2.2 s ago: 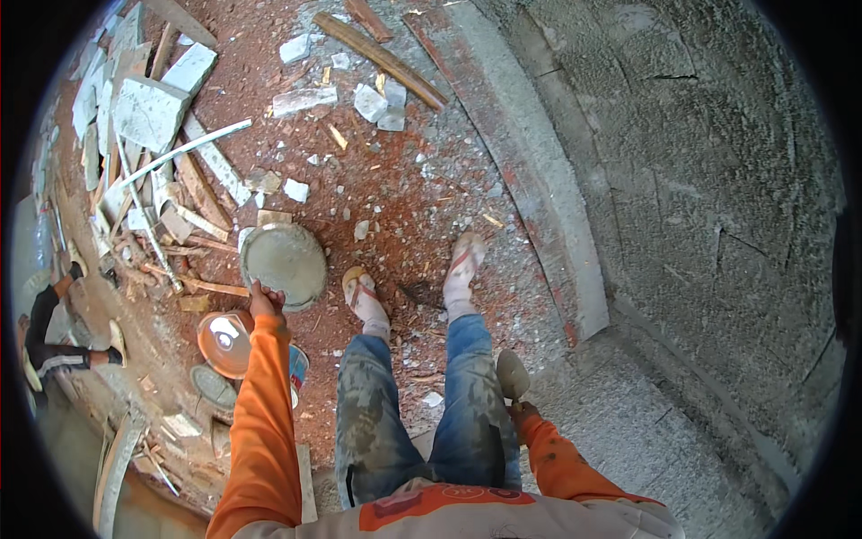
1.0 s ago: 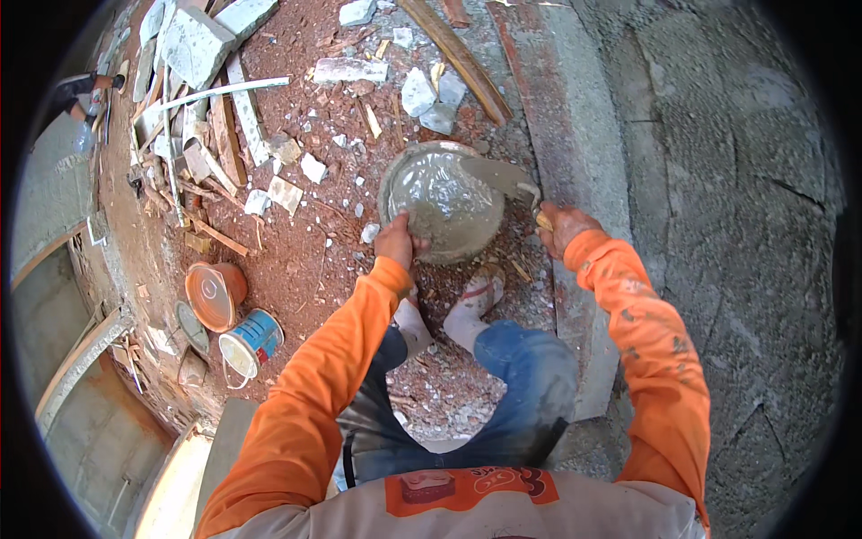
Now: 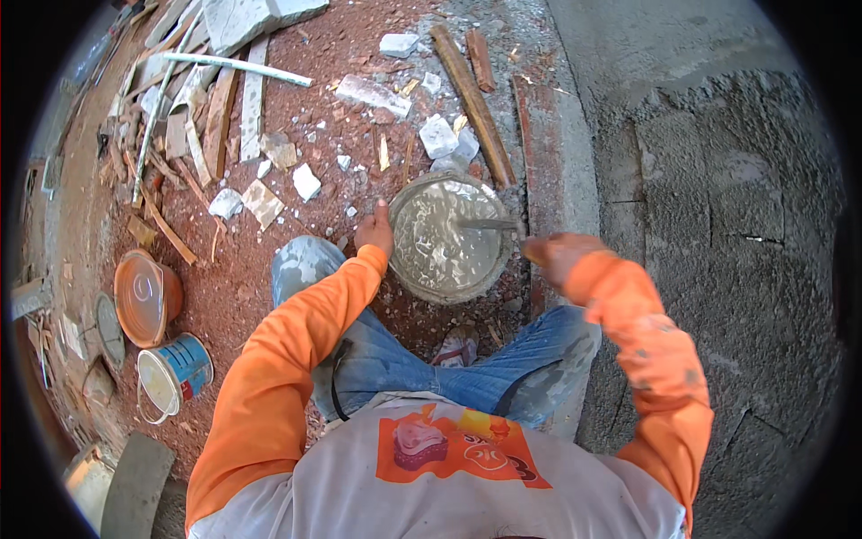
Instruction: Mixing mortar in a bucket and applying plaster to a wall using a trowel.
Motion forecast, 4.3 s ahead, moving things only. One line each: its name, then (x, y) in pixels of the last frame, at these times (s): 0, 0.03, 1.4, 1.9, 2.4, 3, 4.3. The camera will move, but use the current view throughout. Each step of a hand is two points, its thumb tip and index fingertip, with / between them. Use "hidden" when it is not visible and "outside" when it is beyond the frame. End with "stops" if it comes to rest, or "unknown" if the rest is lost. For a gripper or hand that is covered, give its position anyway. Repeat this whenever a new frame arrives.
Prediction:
trowel with wooden handle: (498, 226) (491, 227) (467, 219) (465, 233) (502, 184) (483, 201) (480, 244)
left hand: (381, 201)/(381, 222) (379, 201)/(381, 221) (378, 189)/(386, 209) (394, 196)/(402, 212) (387, 189)/(394, 208) (386, 200)/(392, 218) (384, 197)/(391, 209)
right hand: (547, 265)/(532, 249) (530, 260)/(518, 249) (504, 261)/(498, 254) (500, 262)/(500, 241) (561, 186)/(565, 189) (508, 190)/(512, 189) (479, 238)/(487, 237)

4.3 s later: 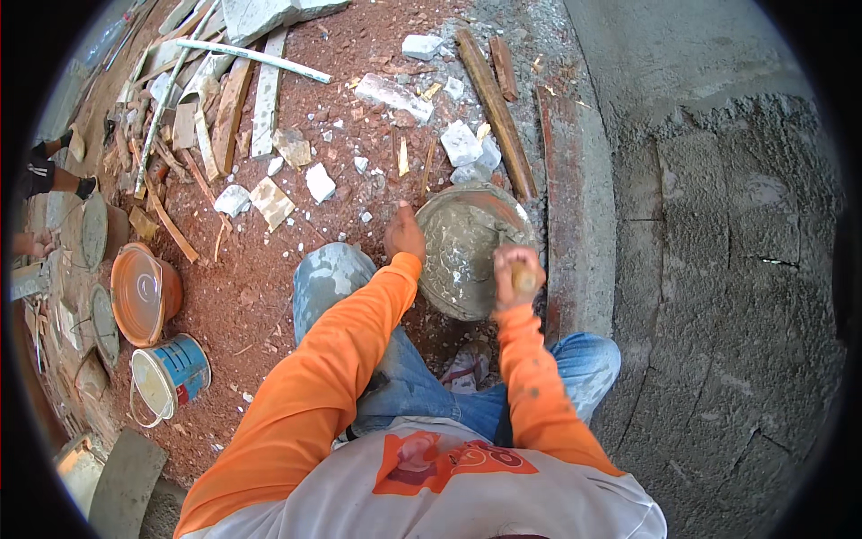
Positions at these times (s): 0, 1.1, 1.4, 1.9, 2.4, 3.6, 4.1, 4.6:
trowel with wooden handle: (506, 259) (483, 253) (482, 244) (529, 211) (496, 238) (515, 225) (487, 247) (524, 237)
right hand: (506, 252)/(513, 252) (514, 299)/(523, 292) (489, 259)/(494, 256) (560, 232)/(571, 233) (503, 240)/(506, 238) (537, 220)/(547, 219) (489, 264)/(494, 260) (573, 262)/(578, 260)

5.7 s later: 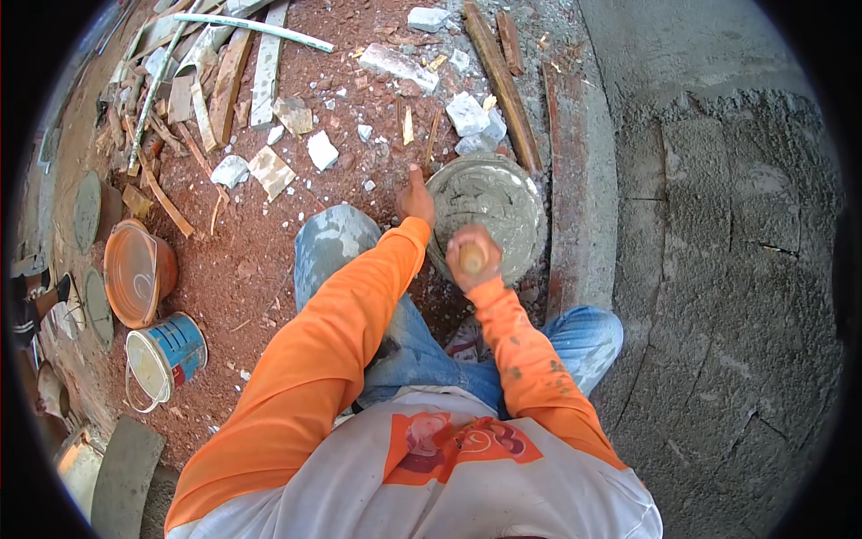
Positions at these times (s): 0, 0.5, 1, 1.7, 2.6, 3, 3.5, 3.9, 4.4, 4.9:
trowel with wooden handle: (469, 236) (526, 242) (552, 208) (547, 252) (508, 262) (501, 261) (558, 178) (521, 211) (542, 193) (523, 212)
right hand: (459, 238)/(464, 237) (542, 259)/(552, 259) (614, 225)/(621, 221) (610, 283)/(604, 285) (524, 270)/(528, 271) (506, 279)/(515, 281) (593, 196)/(607, 196) (548, 216)/(552, 217) (577, 218)/(582, 215) (560, 217)/(563, 217)

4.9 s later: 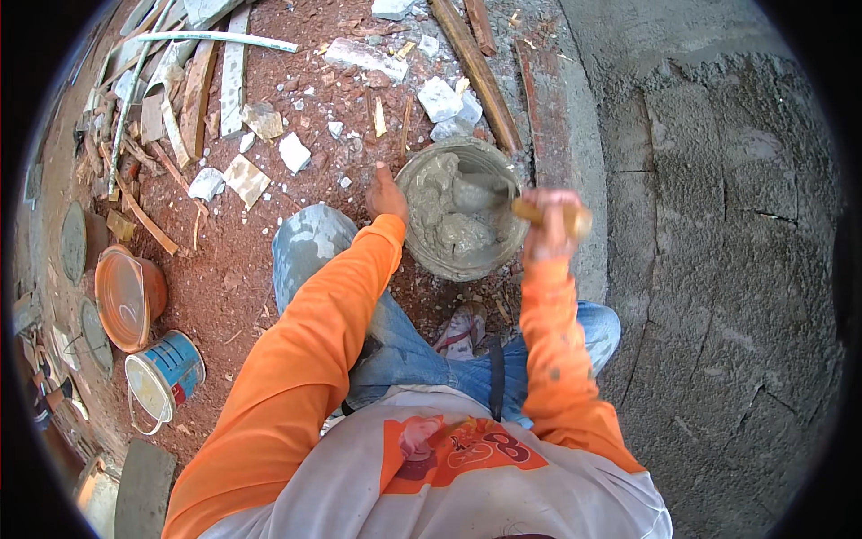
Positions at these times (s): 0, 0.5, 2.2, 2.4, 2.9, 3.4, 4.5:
trowel with wooden handle: (505, 197) (507, 159) (467, 199) (457, 217) (500, 175) (545, 204) (563, 196)
right hand: (545, 200)/(548, 199) (549, 151)/(550, 150) (454, 192)/(461, 187) (458, 260)/(463, 256) (537, 174)/(542, 171) (635, 230)/(619, 227) (591, 258)/(603, 246)

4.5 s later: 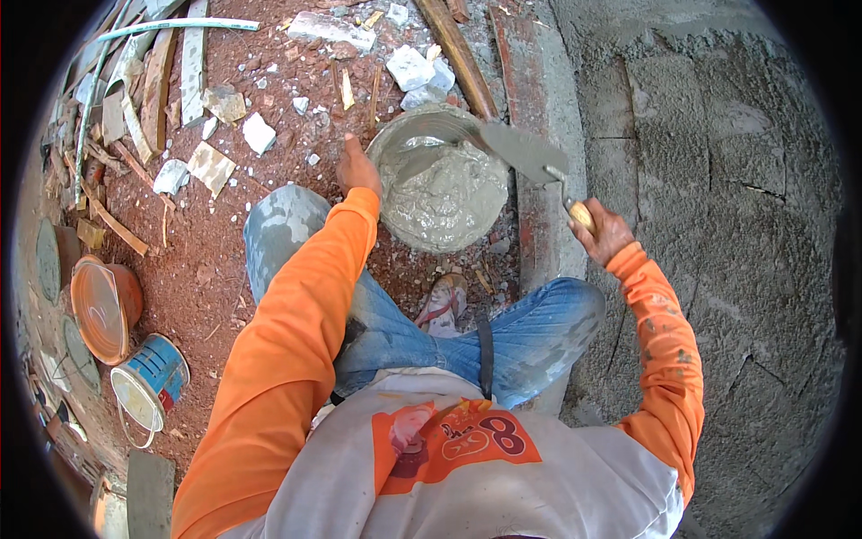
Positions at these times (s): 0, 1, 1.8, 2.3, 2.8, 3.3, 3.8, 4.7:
trowel with wooden handle: (540, 163) (470, 210) (475, 179) (482, 197) (497, 162) (512, 171) (482, 214) (465, 192)
left hand: (346, 138)/(359, 153) (339, 140)/(365, 165) (336, 135)/(358, 158) (309, 206)/(270, 183) (287, 341)/(264, 315) (248, 293)/(264, 289) (358, 162)/(360, 176) (342, 138)/(354, 158)
right hand: (572, 226)/(583, 213) (515, 241)/(486, 267) (515, 227)/(513, 207) (551, 227)/(534, 198) (540, 203)/(527, 178) (560, 225)/(559, 200) (500, 243)/(509, 230) (482, 235)/(494, 223)

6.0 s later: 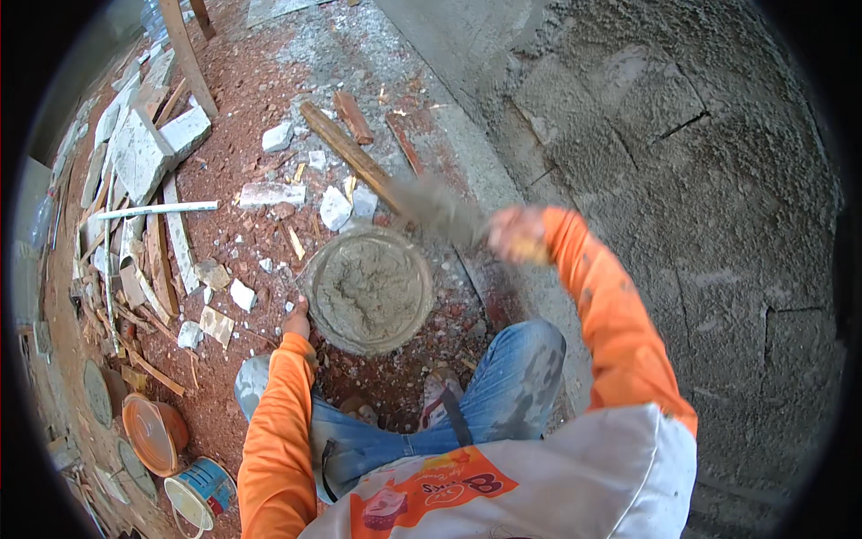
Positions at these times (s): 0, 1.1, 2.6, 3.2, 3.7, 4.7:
trowel with wooden handle: (458, 220) (409, 310) (489, 223) (465, 154) (496, 130) (426, 301)
left hand: (303, 299)/(312, 305) (320, 289)/(329, 294) (322, 286)/(329, 291) (305, 309)/(315, 310) (312, 293)/(324, 299) (332, 272)/(336, 272)
right hand: (496, 234)/(481, 234) (439, 331)/(440, 319) (510, 264)/(506, 253) (479, 173)/(483, 173) (511, 183)/(519, 166) (449, 334)/(454, 315)

